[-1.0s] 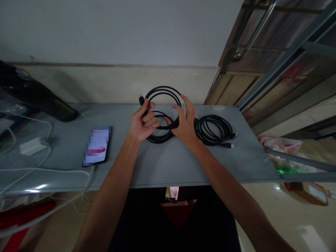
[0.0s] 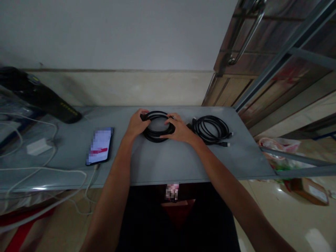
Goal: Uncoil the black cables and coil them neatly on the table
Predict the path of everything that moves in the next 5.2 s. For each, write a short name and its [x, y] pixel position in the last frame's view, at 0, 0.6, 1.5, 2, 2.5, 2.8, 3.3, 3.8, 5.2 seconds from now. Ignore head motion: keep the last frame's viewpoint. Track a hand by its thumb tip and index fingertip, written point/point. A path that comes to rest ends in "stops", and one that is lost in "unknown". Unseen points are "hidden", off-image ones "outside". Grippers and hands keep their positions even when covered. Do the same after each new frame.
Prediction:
black cable: [212, 129] [212, 129] [216, 121] [243, 72] [179, 99] [164, 117] [215, 89] [239, 77] [162, 112]
left hand: [149, 122]/[150, 114] [147, 108]/[146, 106] [148, 107]/[147, 106] [172, 119]/[171, 115] [164, 112]/[165, 112] [160, 112]/[164, 107] [149, 111]/[151, 102] [147, 111]/[149, 102] [147, 104]/[155, 103]
right hand: [162, 138]/[164, 126] [170, 117]/[171, 116] [225, 120]/[225, 126] [285, 54]/[257, 78] [176, 93]/[175, 99] [168, 109]/[172, 117] unknown

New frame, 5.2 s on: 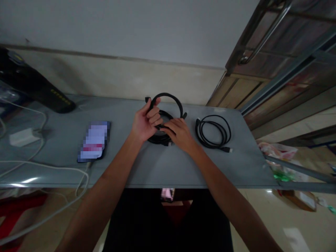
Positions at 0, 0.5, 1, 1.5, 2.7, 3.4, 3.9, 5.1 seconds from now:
black cable: [166, 110] [168, 108] [165, 113] [162, 121] [161, 123] [161, 124] [161, 124] hidden
left hand: [150, 99]/[159, 99] [145, 95]/[157, 96] [156, 109]/[153, 102] [152, 116]/[150, 107] [154, 113]/[154, 109] [169, 106]/[170, 111] [177, 120]/[170, 128] [193, 125]/[193, 123]
right hand: [160, 131]/[161, 130] [176, 120]/[170, 119] [172, 120]/[175, 117] [172, 127]/[171, 125] [180, 128]/[171, 118] [183, 121]/[179, 120] [180, 120]/[178, 120] [201, 136]/[199, 138]

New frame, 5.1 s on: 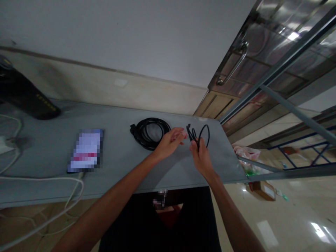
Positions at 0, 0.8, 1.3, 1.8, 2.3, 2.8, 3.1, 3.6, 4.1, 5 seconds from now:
black cable: [198, 137] [219, 133] [256, 133] [235, 140] [184, 138] [175, 125] [156, 118] [158, 126] [157, 130] [165, 136]
coiled black cable bundle: [152, 134] [152, 134] [152, 134] [152, 134] [152, 134] [152, 134] [152, 134] [152, 134] [156, 135] [164, 141]
left hand: [186, 133]/[186, 131] [172, 126]/[174, 126] [169, 126]/[172, 124] [171, 127]/[175, 126] [173, 126]/[178, 128] [168, 117]/[167, 125] [151, 112]/[148, 118] [145, 121]/[144, 114] [150, 123]/[148, 118] [158, 118]/[155, 119]
right hand: [192, 142]/[190, 144] [300, 119]/[283, 129] unknown

